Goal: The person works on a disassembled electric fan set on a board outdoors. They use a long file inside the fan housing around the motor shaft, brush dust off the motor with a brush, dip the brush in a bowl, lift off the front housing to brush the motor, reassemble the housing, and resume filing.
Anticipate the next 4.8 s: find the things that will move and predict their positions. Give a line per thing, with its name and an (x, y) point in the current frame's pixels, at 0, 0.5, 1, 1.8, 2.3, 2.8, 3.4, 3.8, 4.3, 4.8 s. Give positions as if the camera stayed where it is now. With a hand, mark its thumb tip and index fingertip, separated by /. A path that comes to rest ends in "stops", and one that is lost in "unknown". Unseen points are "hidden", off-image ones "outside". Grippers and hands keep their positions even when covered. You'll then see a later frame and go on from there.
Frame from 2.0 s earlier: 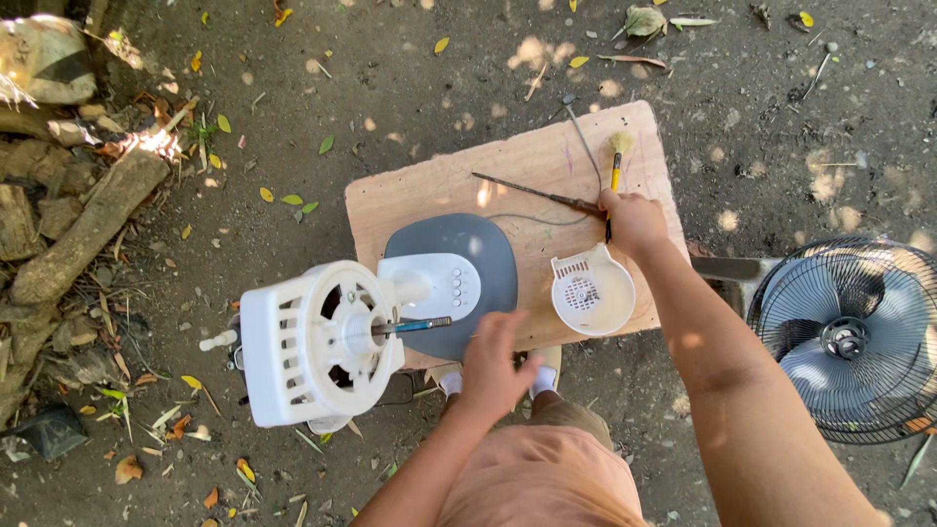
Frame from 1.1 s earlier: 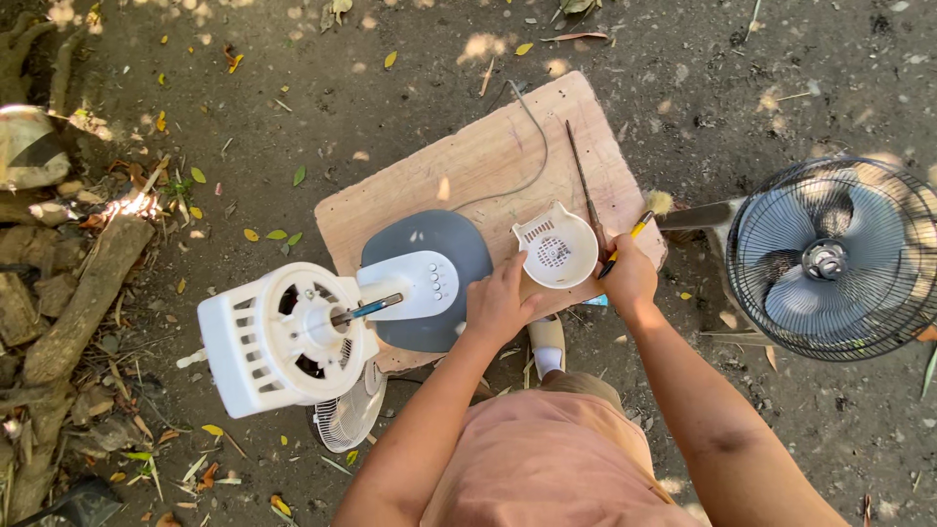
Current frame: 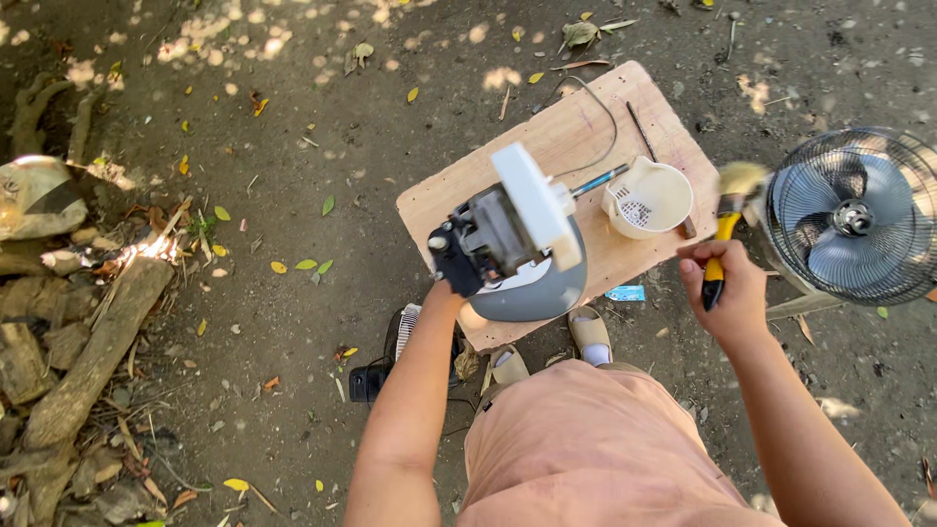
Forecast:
yellow-handled paintbrush: (725, 234) (698, 311) (605, 272) (633, 278) (690, 296) (574, 110) (572, 87) (560, 119) (563, 126) (576, 112)
white disassembled fan with gray base: (508, 242) (499, 225) (513, 223) (470, 253) (478, 247) (486, 230) (492, 206) (496, 218) (491, 223) (493, 215)
left hand: (496, 251)/(488, 238) (497, 247)/(485, 239) (512, 252)/(497, 236) (555, 297)/(480, 200) (538, 279)/(473, 198) (529, 267)/(468, 173) (521, 250)/(466, 154) (503, 286)/(424, 191) (504, 246)/(506, 238) (511, 242)/(509, 226)
right hand: (684, 259)/(703, 252) (704, 337)/(705, 289) (620, 301)/(610, 275) (631, 307)/(628, 282) (680, 308)/(669, 281) (545, 133)/(564, 117) (544, 108)/(562, 93) (530, 143)/(548, 125) (535, 146)/(552, 129) (543, 126)/(561, 117)

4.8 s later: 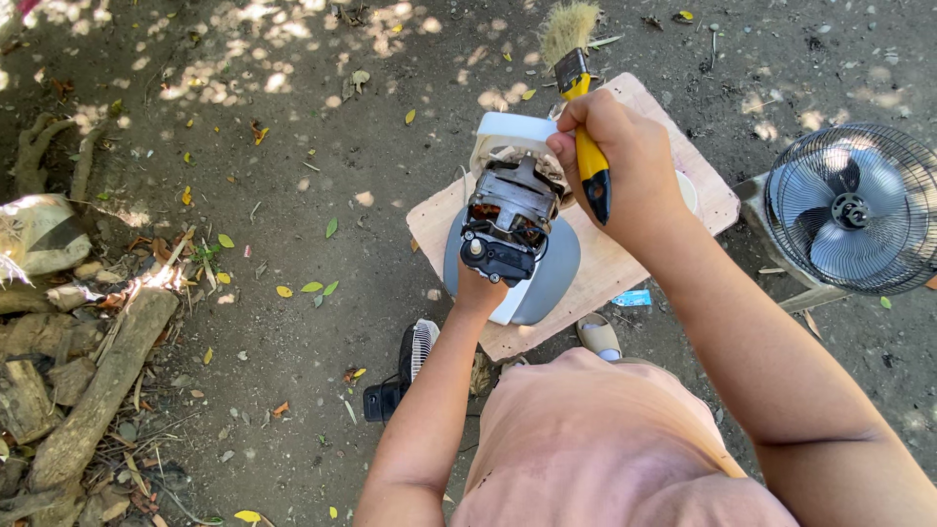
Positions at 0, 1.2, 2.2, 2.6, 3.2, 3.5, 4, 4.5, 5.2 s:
yellow-handled paintbrush: (584, 117) (604, 130) (606, 135) (561, 114) (640, 156) (645, 300) (595, 258) (588, 256) (624, 307)
white disassembled fan with gray base: (512, 217) (518, 212) (517, 216) (514, 216) (515, 239) (521, 244) stops
left hand: (520, 249)/(517, 233) (543, 244)/(474, 198) (548, 258)/(473, 210) (551, 281)/(467, 225) (549, 177)/(534, 151) (554, 173)/(533, 156) (569, 170)/(546, 157) stops
right hand: (554, 132)/(571, 122) (577, 147)/(599, 135) (576, 161)/(600, 149) (539, 150)/(560, 135) (610, 179)/(625, 162) (634, 305)/(630, 280) (584, 267)/(588, 263) (571, 263)/(579, 259) (618, 317)/(623, 287)

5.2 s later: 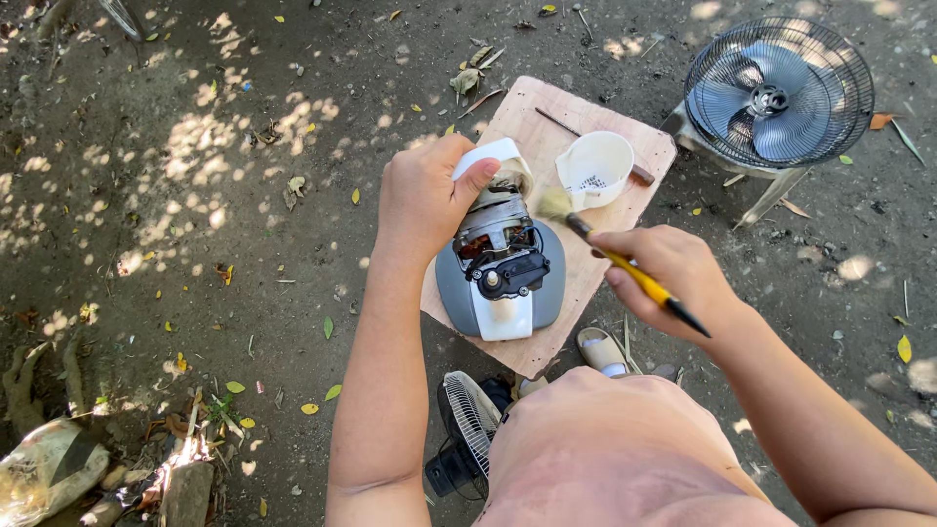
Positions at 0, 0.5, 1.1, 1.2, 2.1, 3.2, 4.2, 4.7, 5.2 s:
yellow-handled paintbrush: (615, 258) (567, 231) (561, 237) (570, 228) (572, 255) (637, 209) (496, 255) (495, 232) (601, 201)
left hand: (504, 163)/(472, 162) (498, 167)/(470, 169) (505, 174)/(481, 171) (506, 176)/(480, 170) (497, 168)/(473, 166) (467, 179)/(453, 151) (454, 199)/(450, 154) (409, 196)/(441, 147) (448, 183)/(446, 150)
right hand: (614, 270)/(604, 240) (539, 233)/(552, 221) (536, 230)/(556, 228) (536, 227)/(552, 227) (542, 258)/(548, 245) (610, 221)/(596, 197) (523, 260)/(462, 246) (527, 242)/(461, 238) (575, 205)/(560, 187)

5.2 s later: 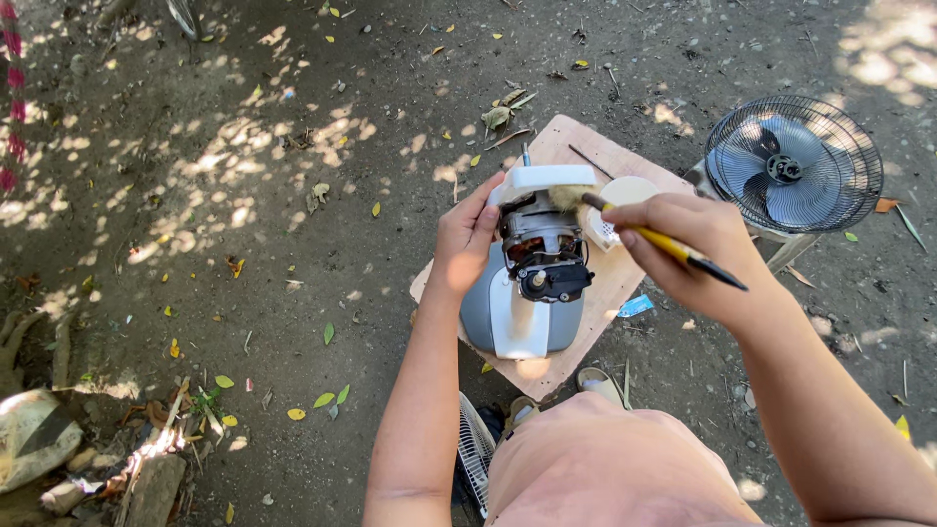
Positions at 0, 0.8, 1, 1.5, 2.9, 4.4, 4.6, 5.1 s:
yellow-handled paintbrush: (647, 234) (617, 165) (627, 166) (606, 160) (676, 212) (470, 248) (478, 246) (485, 235)
left hand: (496, 204)/(496, 176) (488, 216)/(495, 200) (490, 218)/(497, 201) (476, 225)/(489, 204) (492, 290)/(488, 265) (482, 248)/(472, 224) (489, 245)/(484, 236) (492, 241)/(484, 246)
right hand: (623, 235)/(612, 218) (586, 192)/(589, 176) (588, 196)/(594, 175) (573, 183)/(576, 166) (601, 294)/(599, 247) (535, 163)/(520, 139) stops

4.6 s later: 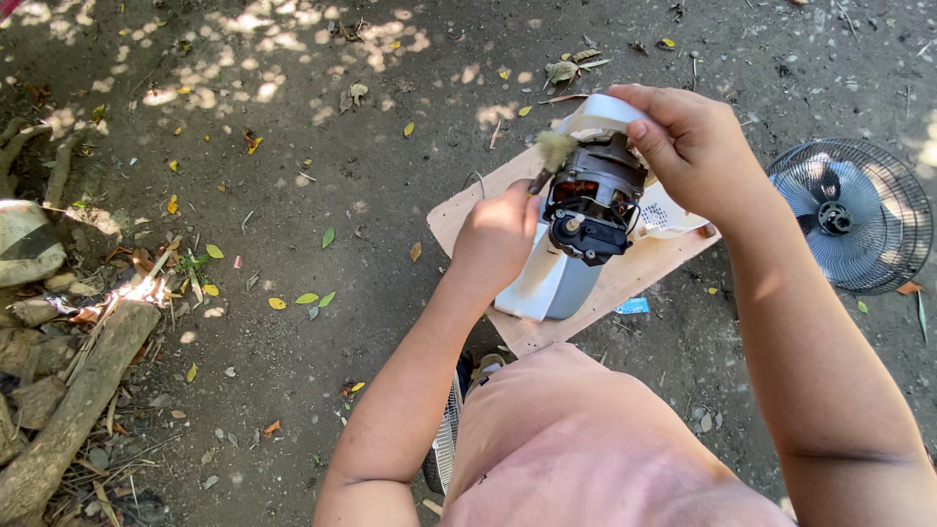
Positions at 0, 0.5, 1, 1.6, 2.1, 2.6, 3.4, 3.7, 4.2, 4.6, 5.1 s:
yellow-handled paintbrush: (524, 198) (533, 189) (525, 197) (532, 222) (518, 184) (500, 221) (506, 216) (501, 233) (536, 222) (525, 245) (516, 302)
white disassembled fan with gray base: (583, 208) (585, 206) (580, 205) (578, 215) (587, 209) (588, 217) (604, 224) (600, 223) (608, 227) (603, 226) (580, 228)
left hand: (537, 199)/(533, 189) (539, 197)/(527, 200) (531, 203)/(526, 207) (540, 221)/(528, 225) (518, 192)/(522, 164) (515, 219)/(530, 200) (516, 214)/(527, 190) (517, 234)/(512, 202) (550, 222)/(556, 196) (518, 223)/(542, 213) (493, 273)/(509, 261)
right hand: (625, 126)/(617, 94) (625, 126)/(614, 93) (627, 126)/(615, 91) (626, 132)/(616, 92) (637, 137)/(623, 103) (644, 142)/(633, 107) (663, 147)/(655, 115) (666, 150)/(666, 121) (686, 158)/(687, 134) (671, 166)/(673, 133) (520, 344)/(524, 306)

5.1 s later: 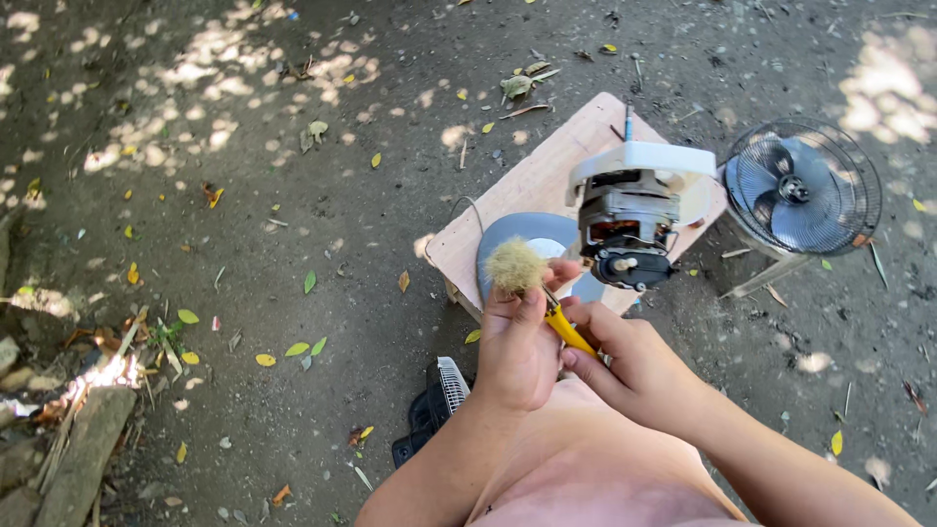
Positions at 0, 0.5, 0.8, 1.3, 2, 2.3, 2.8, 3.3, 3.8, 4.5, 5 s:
yellow-handled paintbrush: (556, 318) (677, 351) (745, 405) (762, 414) (699, 255) (676, 243) (679, 204) (675, 218) (699, 237) (805, 240) (653, 243)
white disassembled fan with gray base: (608, 234) (608, 234) (608, 234) (608, 234) (587, 231) (586, 234) (588, 234) (591, 235) (592, 238) (584, 237) (586, 244)
left hand: (532, 293)/(543, 279) (586, 266)/(582, 294) (650, 275)/(651, 312) (674, 285)/(675, 323) (659, 118)/(618, 133) (660, 121)/(621, 135) (670, 158)/(619, 146) (670, 144)/(620, 145) (671, 151)/(618, 154) (653, 152)/(607, 148) (638, 181)/(613, 157)
right hand: (566, 358)/(562, 320) (740, 389)/(679, 343) (681, 366)/(669, 354) (718, 390)/(717, 376) (675, 240)/(699, 216) (653, 220)/(672, 210) (663, 177)/(680, 182) (657, 208)/(671, 212) (666, 223)/(686, 217) (768, 212)/(768, 202) (631, 236)/(632, 226)

